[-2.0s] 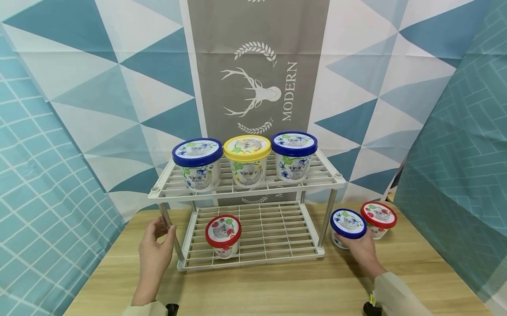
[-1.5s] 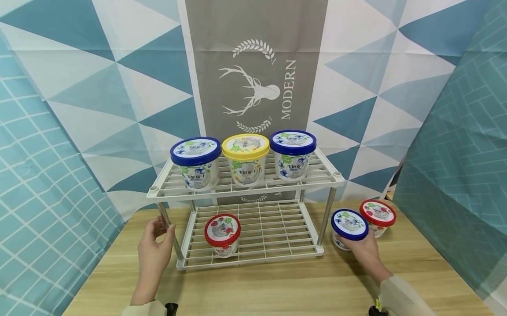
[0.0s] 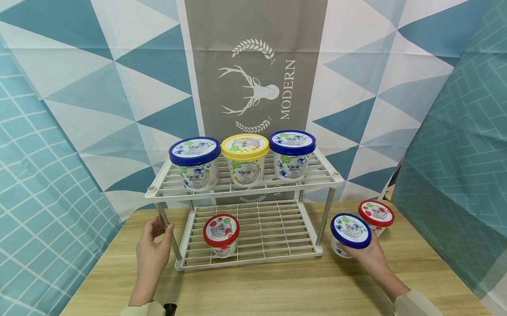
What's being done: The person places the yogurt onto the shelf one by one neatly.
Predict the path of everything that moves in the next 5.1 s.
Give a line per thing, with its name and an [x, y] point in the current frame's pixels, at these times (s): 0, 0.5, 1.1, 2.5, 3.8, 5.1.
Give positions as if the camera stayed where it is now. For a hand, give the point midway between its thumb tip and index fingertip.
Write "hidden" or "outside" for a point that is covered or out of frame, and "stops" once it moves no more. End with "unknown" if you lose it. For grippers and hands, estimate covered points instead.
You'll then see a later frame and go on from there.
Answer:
small yogurt cup with blue lid: [349, 235] [350, 238] [347, 241] [337, 247] [320, 248] [304, 244]
right hand: [350, 236] [349, 238] [348, 241] [337, 251] [320, 251] [303, 245]

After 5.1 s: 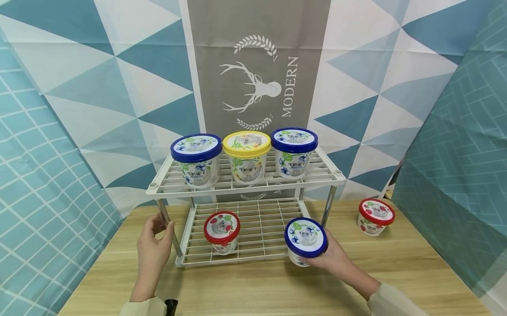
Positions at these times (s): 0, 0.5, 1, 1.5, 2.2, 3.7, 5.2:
small yogurt cup with blue lid: [305, 242] [300, 241] [297, 238] [293, 237] [288, 234] [277, 230] [268, 227]
right hand: [304, 243] [299, 242] [294, 239] [291, 239] [286, 237] [275, 232] [265, 229]

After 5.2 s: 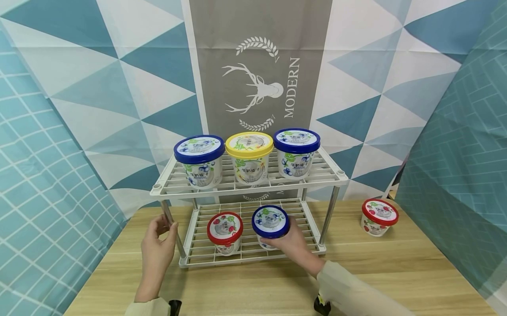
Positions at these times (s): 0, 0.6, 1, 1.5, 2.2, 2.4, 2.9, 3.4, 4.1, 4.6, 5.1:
small yogurt cup with blue lid: [271, 227] [268, 228] [266, 229] [264, 229] stops

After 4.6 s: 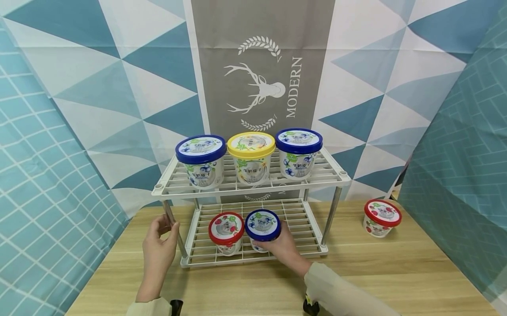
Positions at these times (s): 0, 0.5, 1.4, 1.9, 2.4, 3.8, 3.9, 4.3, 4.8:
right hand: [259, 232] [259, 232] [259, 232] [264, 236] [273, 238] [300, 237] [303, 237] [314, 240] [342, 237]

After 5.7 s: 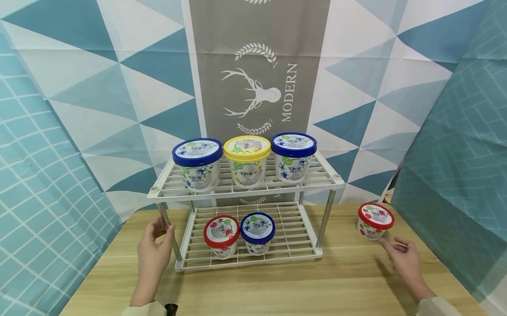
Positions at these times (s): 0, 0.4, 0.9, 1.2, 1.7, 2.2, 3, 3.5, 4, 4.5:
right hand: [389, 240] [396, 238] [400, 234] [396, 232] [387, 229] [383, 227] [377, 225] stops

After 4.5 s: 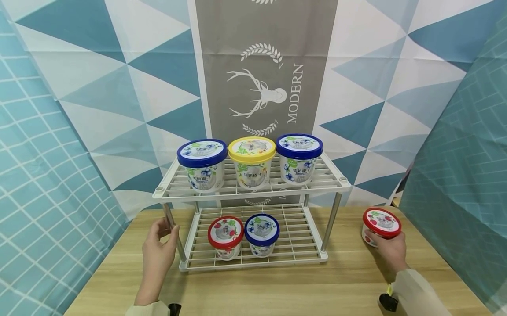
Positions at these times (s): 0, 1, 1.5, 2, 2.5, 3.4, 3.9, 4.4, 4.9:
small yogurt cup with red lid: [379, 227] [379, 235] [377, 238] [376, 241] [374, 243] [371, 248] [368, 250] [364, 251] [362, 253]
right hand: [383, 230] [382, 238] [380, 242] [378, 245] [377, 247] [371, 251] [368, 253] [364, 253] [363, 256]

